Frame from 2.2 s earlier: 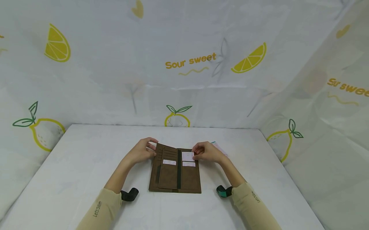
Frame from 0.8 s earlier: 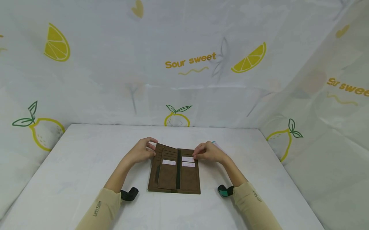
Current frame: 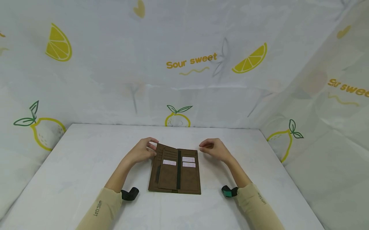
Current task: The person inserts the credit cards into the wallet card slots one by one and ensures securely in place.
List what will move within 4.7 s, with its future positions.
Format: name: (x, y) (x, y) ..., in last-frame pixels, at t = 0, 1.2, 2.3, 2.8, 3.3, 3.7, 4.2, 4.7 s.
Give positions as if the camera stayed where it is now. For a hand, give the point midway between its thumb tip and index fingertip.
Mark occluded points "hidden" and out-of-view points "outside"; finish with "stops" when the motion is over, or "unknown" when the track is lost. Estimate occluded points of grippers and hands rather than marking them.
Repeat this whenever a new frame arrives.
pale pink card: hidden (217, 148) (218, 150) (205, 147) (190, 145) (182, 145) (175, 148) (171, 149)
right hand: (205, 149) (220, 147) (220, 143) (211, 140) (196, 138) (188, 138) (180, 140) (176, 142)

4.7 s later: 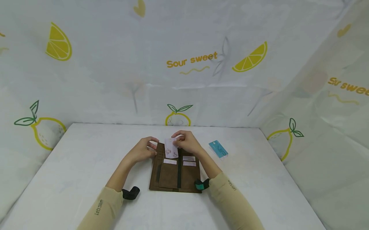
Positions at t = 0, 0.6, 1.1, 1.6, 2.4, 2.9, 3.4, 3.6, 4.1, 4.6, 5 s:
pale pink card: (171, 148) (171, 150) (171, 151) (171, 152) (170, 156) stops
right hand: (177, 141) (178, 144) (177, 148) (177, 152) (176, 157) (177, 157) (182, 152) (188, 150) (202, 144) (214, 140) (220, 142)

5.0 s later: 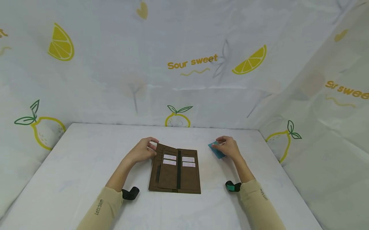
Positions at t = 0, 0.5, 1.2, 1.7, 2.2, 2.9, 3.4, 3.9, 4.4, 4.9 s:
teal blue card: (217, 150) (217, 150) (217, 149) (207, 146) (195, 145) (188, 147) (187, 149) (188, 150) stops
right hand: (219, 143) (219, 145) (220, 141) (213, 138) (201, 138) (195, 140) (195, 144) (197, 147) (197, 150) (197, 152)

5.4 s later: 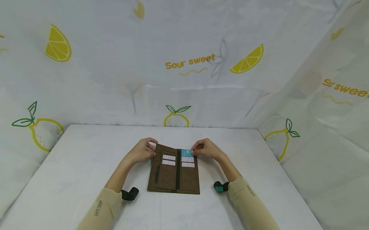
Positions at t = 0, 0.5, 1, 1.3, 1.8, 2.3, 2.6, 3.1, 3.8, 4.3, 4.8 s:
pale pink card: (219, 151) (219, 151) (219, 151) (219, 151) (219, 151) (219, 151) (219, 151) (216, 150) (219, 153) (206, 149) (185, 146)
right hand: (196, 153) (197, 155) (196, 155) (195, 153) (200, 147) (213, 142) (219, 147) (219, 149) (220, 148) (211, 141) (193, 138)

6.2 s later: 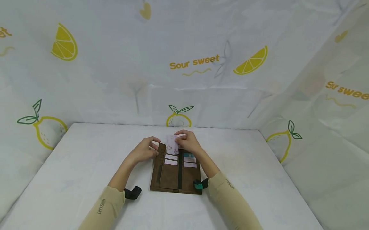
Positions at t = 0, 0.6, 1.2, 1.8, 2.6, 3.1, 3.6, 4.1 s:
pale pink card: (172, 145) (172, 146) (172, 149) (172, 152) stops
right hand: (179, 138) (180, 143) (179, 148) (179, 153) (179, 154) (179, 153) (187, 148) (198, 146)

